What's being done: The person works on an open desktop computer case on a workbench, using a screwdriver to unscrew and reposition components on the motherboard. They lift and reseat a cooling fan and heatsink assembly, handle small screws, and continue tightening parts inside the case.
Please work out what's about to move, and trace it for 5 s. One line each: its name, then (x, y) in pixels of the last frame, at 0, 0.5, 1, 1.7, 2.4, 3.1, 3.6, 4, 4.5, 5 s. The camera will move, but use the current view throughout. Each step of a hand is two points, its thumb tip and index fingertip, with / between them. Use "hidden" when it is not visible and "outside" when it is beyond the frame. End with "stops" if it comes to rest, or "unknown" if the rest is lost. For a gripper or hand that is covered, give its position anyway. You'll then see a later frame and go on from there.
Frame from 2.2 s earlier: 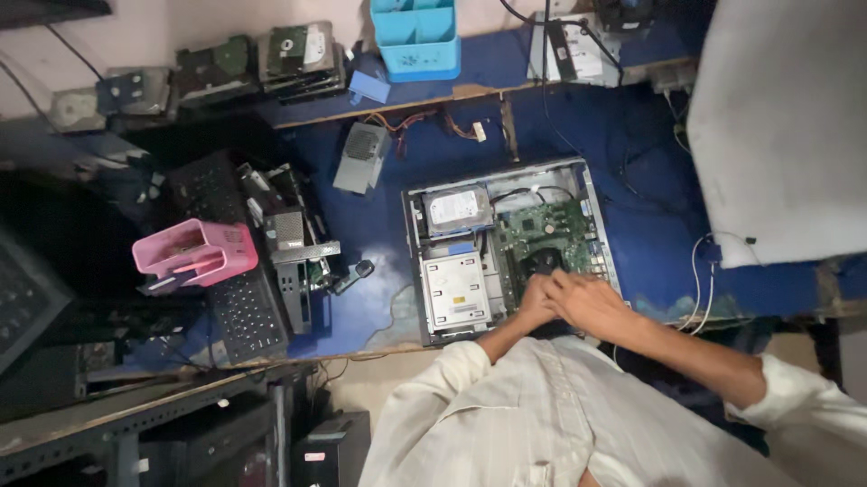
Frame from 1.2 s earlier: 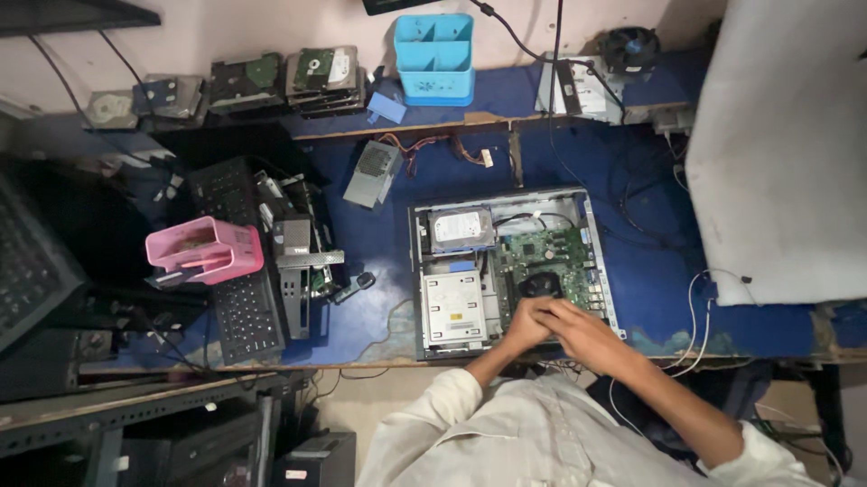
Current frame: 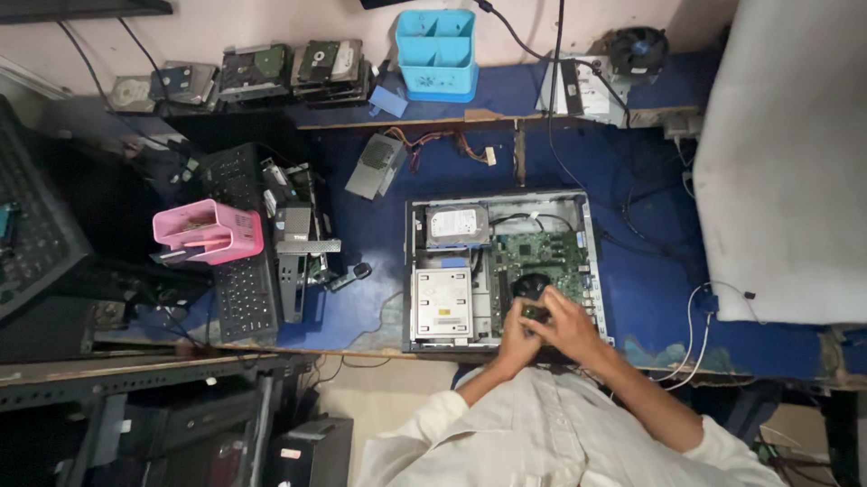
left hand: (543, 321)/(532, 309) (547, 323)/(550, 309) (554, 319)/(547, 315) (544, 320)/(541, 305) (548, 320)/(534, 297) (544, 327)/(536, 311) (553, 317)/(556, 308) (552, 320)/(549, 306) (554, 320)/(553, 314) (547, 322)/(538, 310)
right hand: (524, 323)/(536, 305) (539, 329)/(524, 312) (533, 330)/(542, 313) (521, 325)/(525, 310) (526, 330)/(533, 309) (530, 330)/(536, 311) (543, 327)/(527, 308) (540, 327)/(540, 307) (535, 334)/(532, 314) (531, 329)/(537, 308)

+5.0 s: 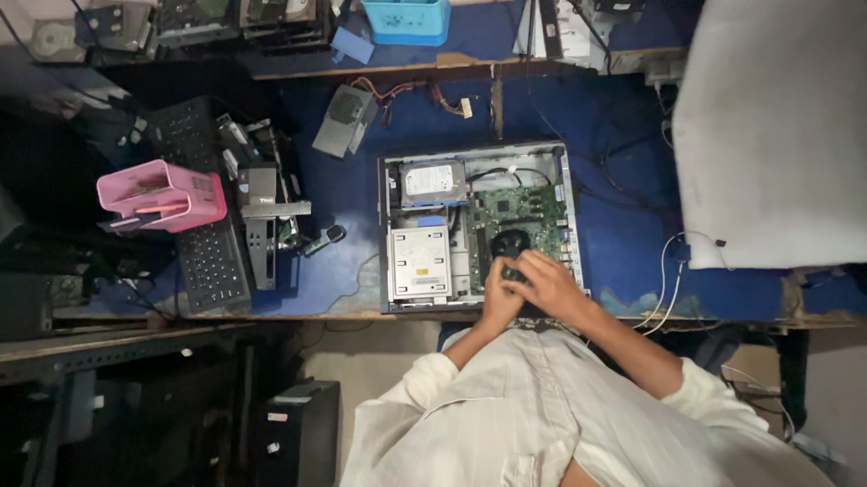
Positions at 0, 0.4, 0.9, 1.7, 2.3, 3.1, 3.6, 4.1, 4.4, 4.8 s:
left hand: (524, 279)/(515, 267) (528, 270)/(528, 264) (520, 269)/(511, 251) (531, 273)/(524, 260) (537, 271)/(536, 262) (527, 272)/(517, 262) (526, 271)/(528, 268) (532, 278)/(523, 265) (539, 279)/(533, 268) (530, 284)/(519, 260)
right hand: (508, 286)/(514, 265) (511, 285)/(498, 269) (506, 276)/(503, 256) (516, 278)/(519, 259) (532, 277)/(514, 258) (496, 283)/(511, 265) (528, 286)/(513, 267) (505, 283)/(514, 267) (524, 286)/(520, 270) (511, 288)/(522, 272)

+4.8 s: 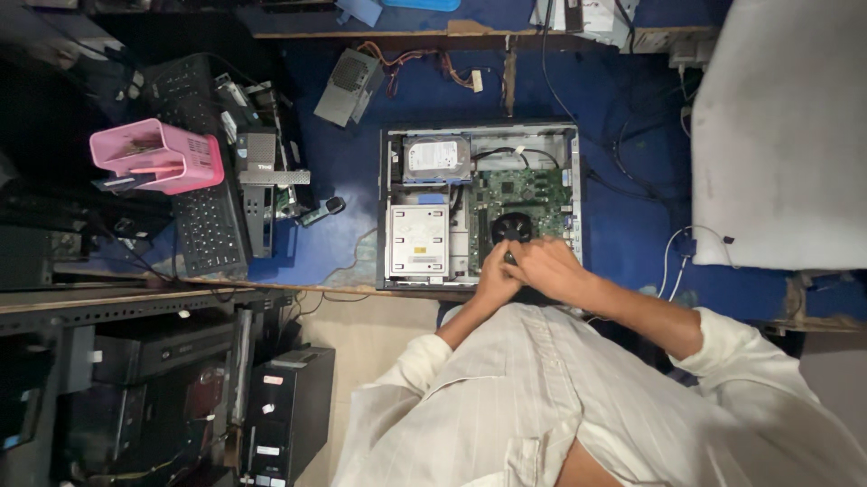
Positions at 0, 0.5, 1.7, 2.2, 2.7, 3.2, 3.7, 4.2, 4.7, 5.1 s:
left hand: (527, 264)/(517, 240) (505, 256)/(518, 213) (646, 479)/outside outside (498, 231)/(522, 197) (524, 259)/(517, 235) (522, 261)/(511, 241) (530, 259)/(529, 248) (535, 270)/(531, 253) (530, 268)/(525, 245)
right hand: (507, 268)/(520, 252) (514, 274)/(521, 260) (500, 270)/(515, 261) (499, 270)/(514, 261) (503, 268)/(520, 259) (512, 273)/(501, 251) (523, 273)/(508, 248) (517, 264)/(505, 245) (518, 276)/(507, 253) (503, 276)/(510, 256)

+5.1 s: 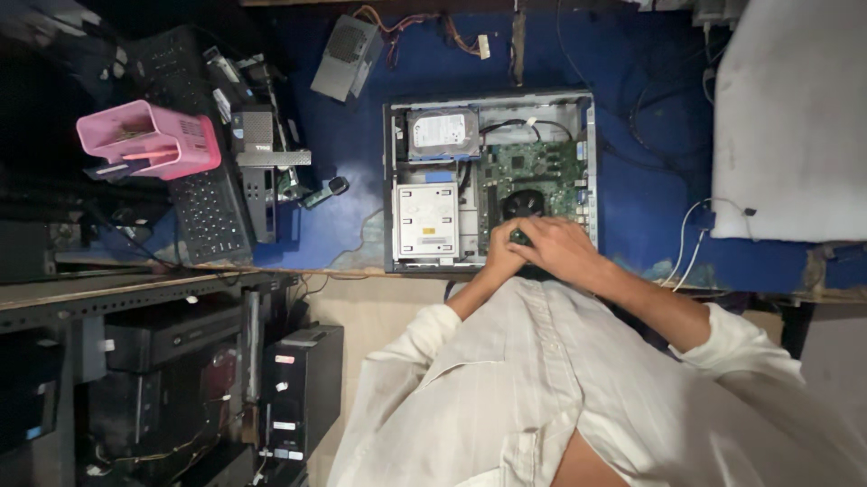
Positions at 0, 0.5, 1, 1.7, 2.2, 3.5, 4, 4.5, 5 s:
green-handled screwdriver: (520, 238) (532, 236) (533, 238) (532, 223) (626, 200) (542, 214) (538, 217) (535, 223) (524, 191)
black CPU cooling fan with heatsink: (523, 208) (523, 208) (523, 208) (523, 208) (527, 222) (538, 249) (536, 245) (525, 229) (523, 223)
left hand: (542, 241)/(537, 218) (543, 246)/(541, 222) (554, 242)/(557, 224) (546, 231)/(543, 193) (518, 215)/(503, 187) (522, 251)/(507, 238) (524, 252)/(513, 244) (524, 241)/(515, 215) (524, 209)/(524, 195)
right hand: (515, 250)/(522, 230) (525, 244)/(543, 230) (541, 255)/(542, 237) (522, 224)/(537, 218) (622, 212)/(640, 190) (548, 222)/(550, 203) (542, 232)/(543, 208) (520, 229)/(543, 223) (532, 206)/(511, 183)

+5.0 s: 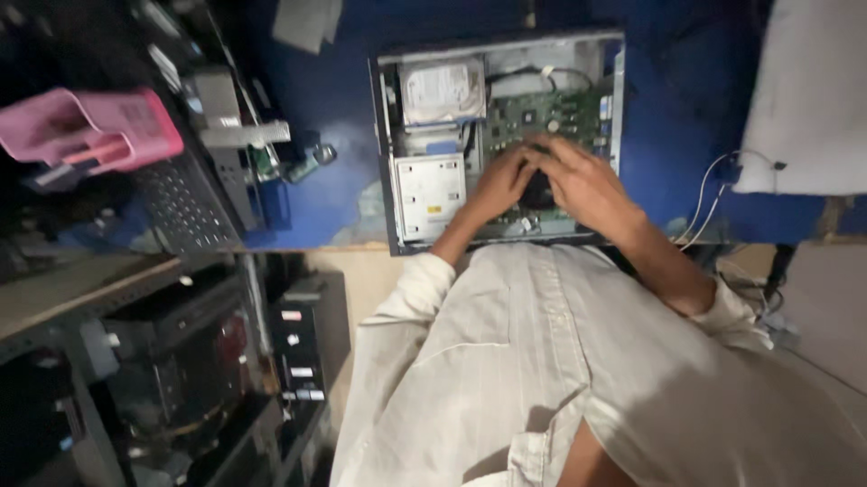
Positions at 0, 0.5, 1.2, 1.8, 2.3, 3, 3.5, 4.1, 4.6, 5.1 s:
green-handled screwdriver: (538, 149) (532, 137) (533, 136) (529, 148) (533, 144) (520, 151) stops
left hand: (535, 163)/(534, 145) (557, 135)/(557, 112) (555, 133)/(546, 108) (555, 147)/(531, 118) (549, 149)/(539, 127) (540, 150)/(530, 121) (543, 143)/(540, 125) (541, 142)/(540, 122) (545, 152)/(526, 127) (536, 150)/(524, 125)
right hand: (550, 174)/(528, 150) (535, 156)/(542, 129) (520, 151)/(538, 131) (516, 158)/(537, 136) (524, 159)/(545, 143) (529, 163)/(528, 140) (529, 164)/(519, 145) (525, 163)/(516, 139) (511, 164)/(528, 140) (518, 162)/(514, 140)

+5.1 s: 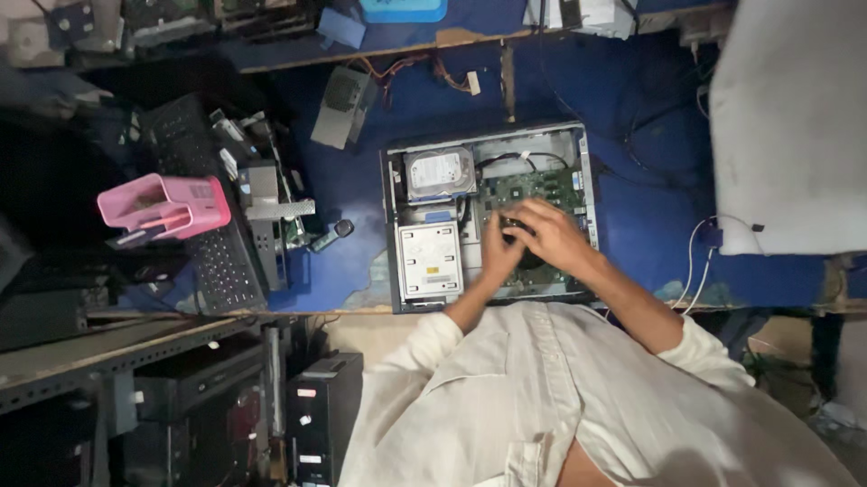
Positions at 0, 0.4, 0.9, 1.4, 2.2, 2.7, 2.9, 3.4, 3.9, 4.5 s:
green-handled screwdriver: (512, 225) (519, 220) (520, 221) (510, 231) (514, 217) (521, 225) (516, 219) (530, 221) (499, 209) (505, 216)
left hand: (531, 225)/(518, 205) (540, 216)/(538, 204) (536, 227)/(525, 206) (528, 224)/(529, 212) (538, 216)/(542, 204) (542, 223)/(528, 212) (539, 215)/(543, 205) (542, 224)/(533, 206) stops
right hand: (512, 234)/(507, 215) (512, 230)/(515, 210) (514, 229)/(521, 210) (519, 237)/(505, 221) (525, 225)/(510, 207) (514, 232)/(517, 212) (523, 230)/(507, 214) (512, 228)/(528, 213) (477, 208)/(505, 226) (482, 222)/(499, 234)

